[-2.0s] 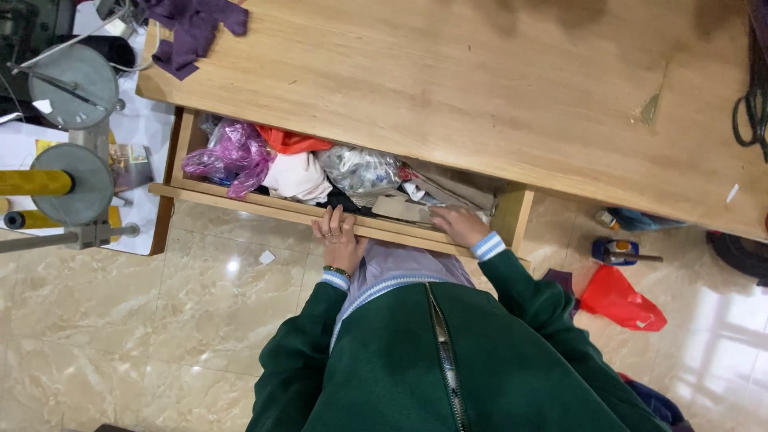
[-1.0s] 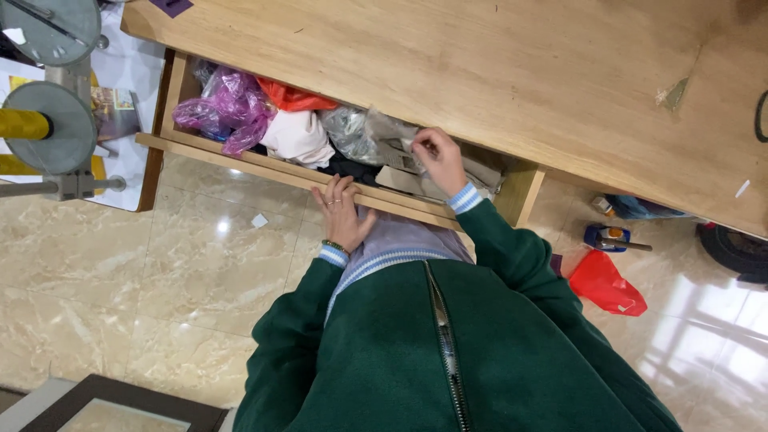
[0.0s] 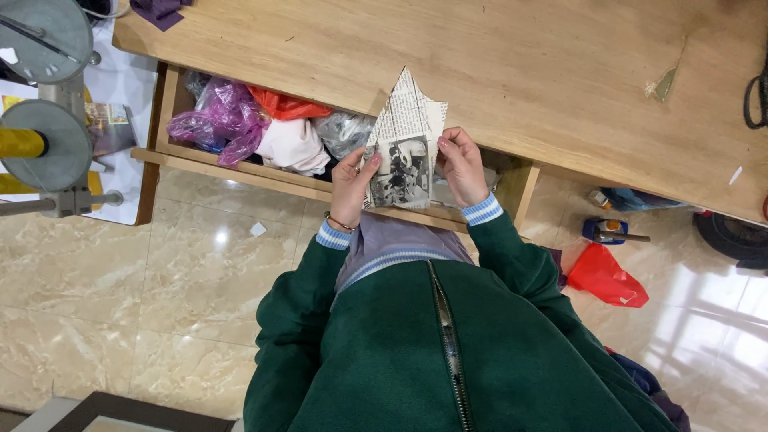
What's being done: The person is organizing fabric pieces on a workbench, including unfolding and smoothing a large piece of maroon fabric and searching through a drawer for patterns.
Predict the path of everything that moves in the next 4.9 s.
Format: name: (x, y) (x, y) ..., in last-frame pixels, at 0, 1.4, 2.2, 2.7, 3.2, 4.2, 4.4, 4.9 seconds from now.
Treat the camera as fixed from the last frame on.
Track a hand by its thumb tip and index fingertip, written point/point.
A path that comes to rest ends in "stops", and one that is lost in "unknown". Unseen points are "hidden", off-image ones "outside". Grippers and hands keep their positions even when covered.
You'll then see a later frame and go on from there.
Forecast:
wooden drawer: (336, 162) (336, 162) (354, 160) hidden hidden hidden hidden hidden
newspaper pattern piece: (404, 146) (437, 183) (457, 161) hidden hidden hidden hidden hidden
left hand: (379, 157)/(374, 144) (337, 168)/(334, 160) (325, 138)/(339, 151) (378, 68)/(342, 84) (480, 102)/(467, 67) outside outside outside
right hand: (438, 136)/(440, 137) (443, 204)/(441, 188) (441, 187)/(429, 173) (531, 122)/(541, 94) (618, 35)/(640, 3) outside outside outside

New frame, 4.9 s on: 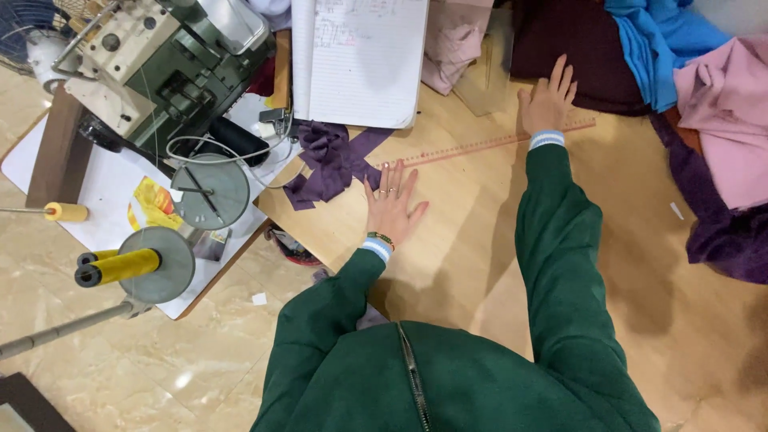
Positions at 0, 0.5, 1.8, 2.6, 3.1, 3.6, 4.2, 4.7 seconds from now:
large maroon fabric: (576, 50) (649, 153) (549, 293) (547, 291) (552, 298) (565, 296) (538, 276) (584, 314)
left hand: (426, 203)/(415, 169) (428, 197)/(416, 164) (566, 344)/(599, 303) (579, 336)/(600, 299) (578, 334)/(593, 293) (598, 310)/(597, 301) (527, 271)/(510, 230) (503, 266)/(494, 239)
right hand: (523, 87)/(540, 87) outside (593, 388)/(604, 375) outside outside (637, 361)/(649, 355) (652, 358)/(659, 354) (735, 429)/outside

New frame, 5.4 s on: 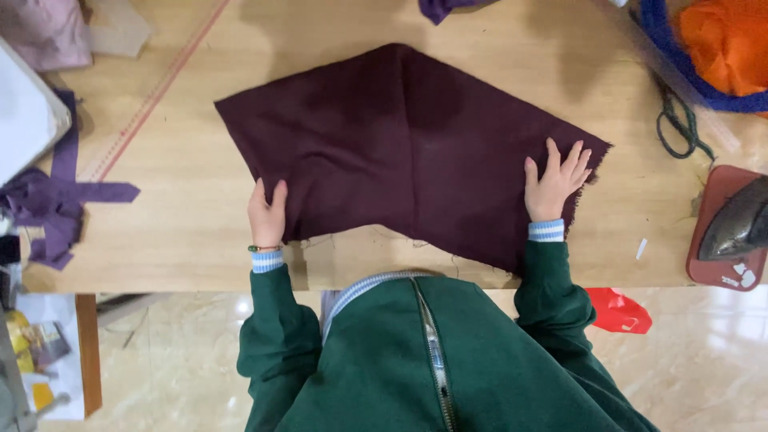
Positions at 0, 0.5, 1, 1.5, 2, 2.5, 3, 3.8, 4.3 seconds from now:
large maroon fabric: (406, 150) (379, 148) (372, 133) (374, 138) (370, 142) (376, 136) (369, 143) (396, 145) (412, 167)
left hand: (284, 180)/(275, 170) (183, 158)/(173, 161) (281, 161)/(253, 137) (415, 213)/(421, 189) (417, 215)/(421, 191) (359, 205)/(373, 177) (171, 215)/(155, 201) (394, 210)/(399, 205) (363, 250)/(381, 245)
right hand: (525, 160)/(547, 139) (458, 166)/(460, 136) (463, 171)/(474, 140) (534, 204)/(550, 187) (501, 204)/(501, 199) (483, 215)/(494, 189) (495, 199)/(493, 187) (430, 235)/(432, 183) (381, 299)/(379, 277)

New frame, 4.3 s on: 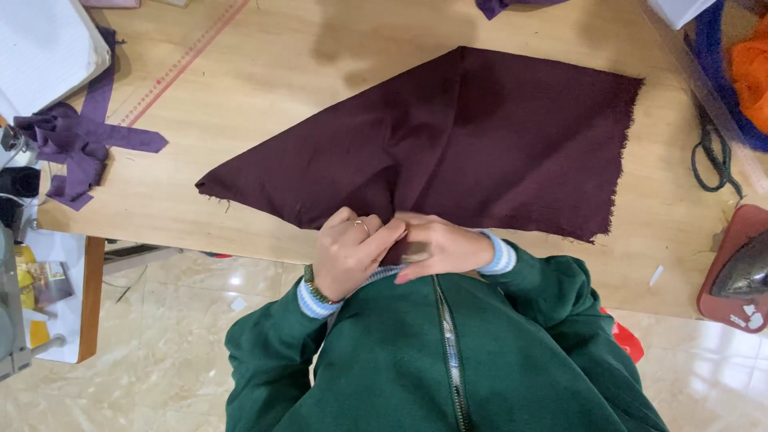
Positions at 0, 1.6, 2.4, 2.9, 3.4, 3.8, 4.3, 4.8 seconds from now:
large maroon fabric: (450, 150) hidden hidden (477, 90) (459, 114) (444, 127) (447, 132) (445, 98)

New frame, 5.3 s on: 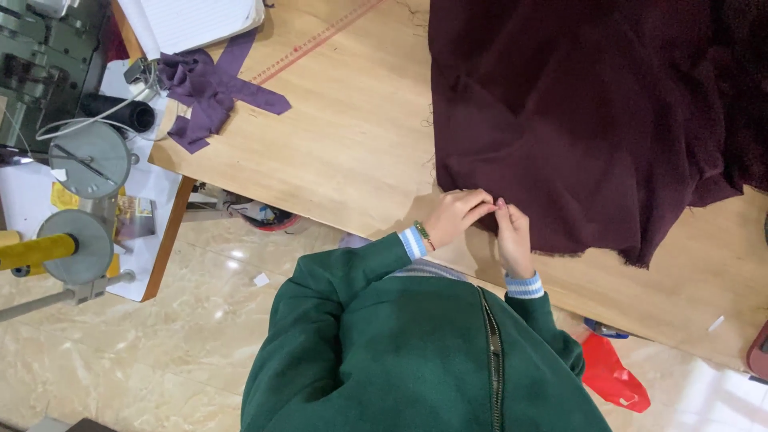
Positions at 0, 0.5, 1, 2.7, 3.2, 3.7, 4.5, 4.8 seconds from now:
large maroon fabric: (582, 114) (584, 116) (571, 135) (509, 154) (441, 174) (447, 143) (470, 131) (479, 141)
left hand: (494, 205)/(494, 207) (490, 202)/(491, 192) (500, 189)/(504, 186) (95, 157)/(122, 140) (7, 162)/(32, 152) (190, 113)/(189, 118) (193, 87)/(178, 90) (141, 94)/(132, 97)
right hand: (501, 202)/(490, 213) (503, 203)/(496, 213) (514, 193)/(505, 198) (767, 263)/(753, 256) unknown

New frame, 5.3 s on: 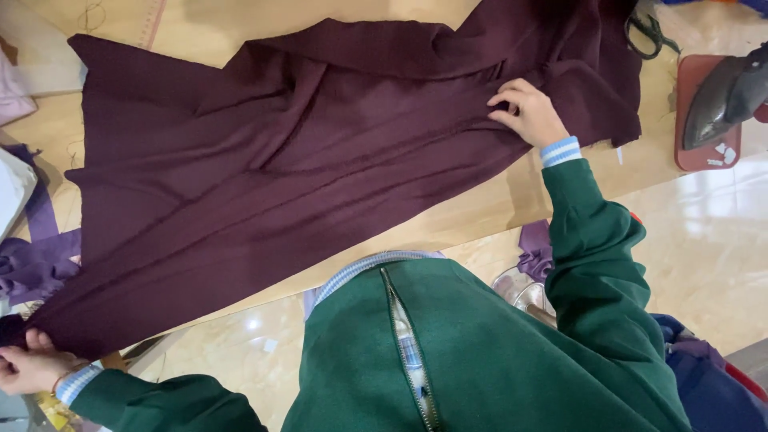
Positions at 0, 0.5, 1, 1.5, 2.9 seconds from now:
right hand: (489, 115)/(488, 106) (477, 126)/(479, 113) (477, 124)/(477, 113) (465, 125)/(466, 117) (492, 116)/(488, 115)

